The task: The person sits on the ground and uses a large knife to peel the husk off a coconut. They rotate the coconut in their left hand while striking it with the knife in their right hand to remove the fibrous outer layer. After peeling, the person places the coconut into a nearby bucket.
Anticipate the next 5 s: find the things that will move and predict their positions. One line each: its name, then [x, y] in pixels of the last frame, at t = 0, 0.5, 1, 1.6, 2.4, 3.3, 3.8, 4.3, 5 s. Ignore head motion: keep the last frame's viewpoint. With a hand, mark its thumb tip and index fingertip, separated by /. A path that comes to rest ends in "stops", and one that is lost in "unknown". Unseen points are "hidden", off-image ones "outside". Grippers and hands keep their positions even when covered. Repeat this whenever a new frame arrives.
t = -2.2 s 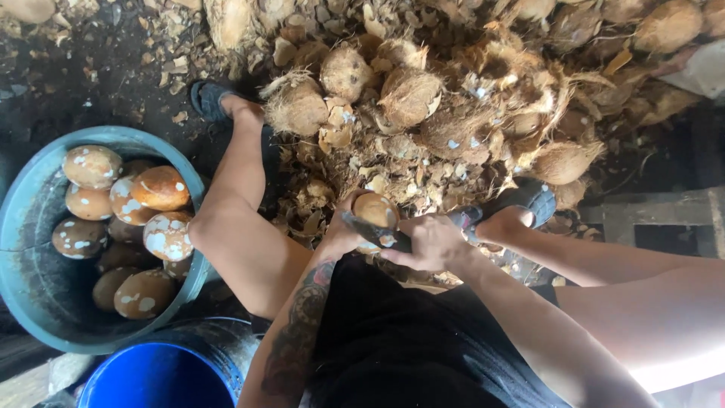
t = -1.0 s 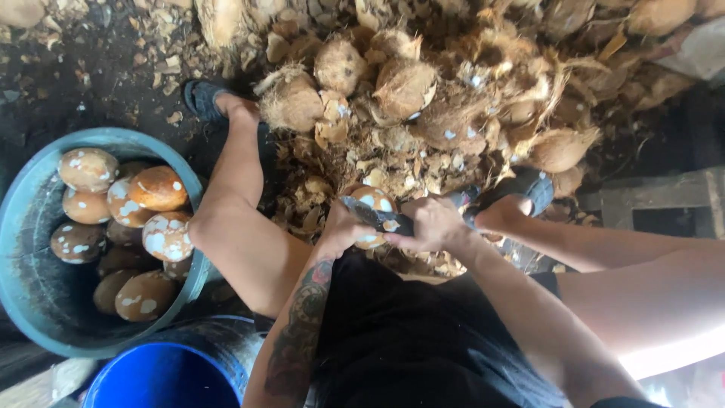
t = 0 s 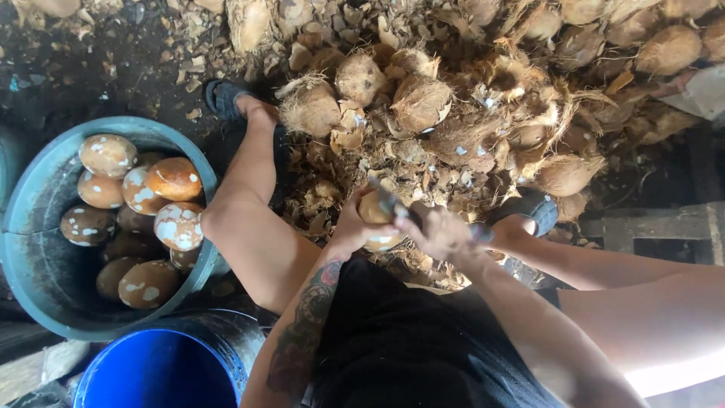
peeled tan coconut with white patches: [379, 219] [388, 229] [392, 214] [371, 211] [372, 216] [370, 212] [375, 209] [361, 202] [363, 195]
large dark-bladed knife: [417, 220] [457, 215] [425, 205] [412, 225] [409, 229] [403, 210] [455, 217] [390, 236] [390, 207]
left hand: [400, 230]/[380, 187] [403, 257]/[384, 205] [361, 206]/[371, 176] [377, 209]/[372, 184] [376, 218]/[367, 182] [374, 215]/[362, 175] [341, 200]/[354, 181] [330, 182]/[354, 183] [345, 184]/[360, 181]
right hand: [404, 226]/[417, 234] [423, 204]/[440, 208] [410, 177]/[392, 190] [416, 243]/[433, 239] [401, 238]/[419, 233] [393, 223]/[409, 234] [424, 184]/[425, 201] [380, 259]/[406, 247] [368, 213]/[389, 208]

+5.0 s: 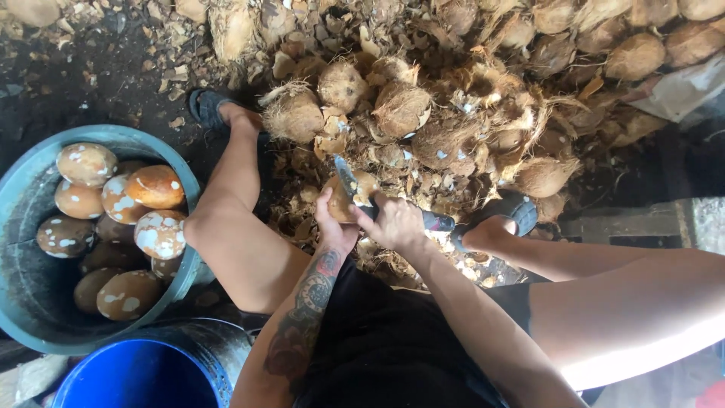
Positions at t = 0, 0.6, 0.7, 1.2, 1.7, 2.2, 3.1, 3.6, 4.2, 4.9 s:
peeled tan coconut with white patches: [348, 197] [357, 206] [358, 200] [357, 206] [357, 215] [361, 223] [367, 228] [355, 204] [358, 210] [368, 220]
large dark-bladed knife: [374, 209] [447, 203] [432, 201] [391, 230] [448, 213] [425, 220] [436, 209] [385, 230] [404, 215] [431, 207]
left hand: [329, 186]/[345, 184] [327, 191]/[346, 181] [322, 186]/[346, 176] [341, 191]/[352, 189] [349, 201]/[349, 183] [352, 210]/[363, 182] [350, 209]/[379, 189] [329, 189]/[355, 189] [336, 186]/[360, 187] [357, 202]/[366, 193]
right hand: [352, 215]/[374, 209] [423, 177]/[428, 201] [409, 178]/[406, 193] [379, 240]/[416, 247] [413, 195]/[423, 223] [391, 195]/[402, 224] [408, 195]/[418, 217] [361, 246]/[381, 239] [389, 221]/[408, 237] [397, 191]/[411, 219]

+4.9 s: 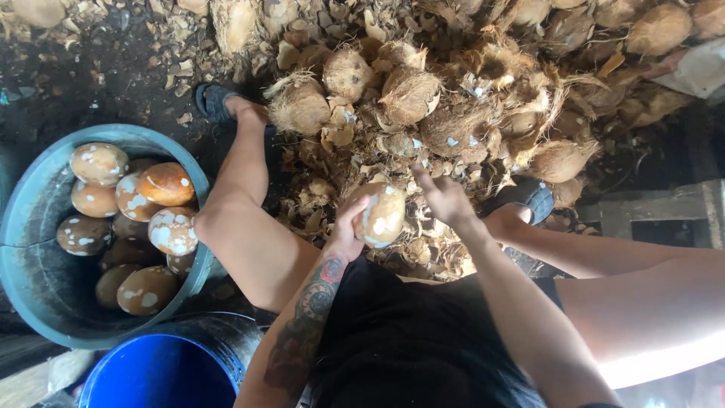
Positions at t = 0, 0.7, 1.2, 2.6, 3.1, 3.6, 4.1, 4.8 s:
peeled tan coconut with white patches: [377, 214] [374, 204] [379, 212] [386, 249] [356, 226] [342, 193] [318, 190] [335, 200]
large dark-bladed knife: [442, 198] [399, 209] [413, 201] [435, 198] [446, 174] [476, 111] [471, 116] [468, 118]
left hand: [366, 197]/[375, 187] [351, 186]/[370, 185] [356, 191]/[376, 188] [397, 272]/[404, 204] [378, 236]/[356, 176] [314, 181]/[334, 176] [291, 196]/[315, 186] [309, 185]/[335, 181]
right hand: [406, 184]/[421, 212] [383, 215]/[391, 214] [400, 204]/[407, 221] [428, 214]/[416, 186] [439, 174]/[437, 144] [452, 103]/[475, 61] [445, 117]/[453, 92] [334, 165]/[333, 188]

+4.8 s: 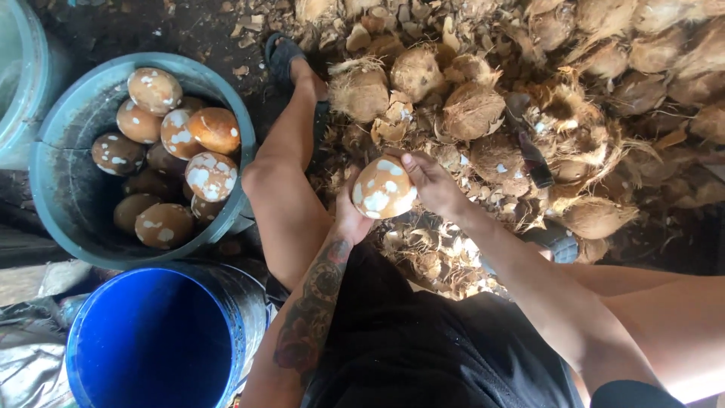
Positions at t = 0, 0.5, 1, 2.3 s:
peeled tan coconut with white patches: [384, 188] [367, 157] [97, 173] [166, 161]
left hand: [354, 167]/[378, 170] [356, 178]/[340, 141] [152, 168]/[102, 144] [315, 108]/[298, 84]
right hand: [396, 153]/[383, 176] [371, 113]/[363, 127] [208, 177]/[196, 148] [505, 116]/[517, 104]

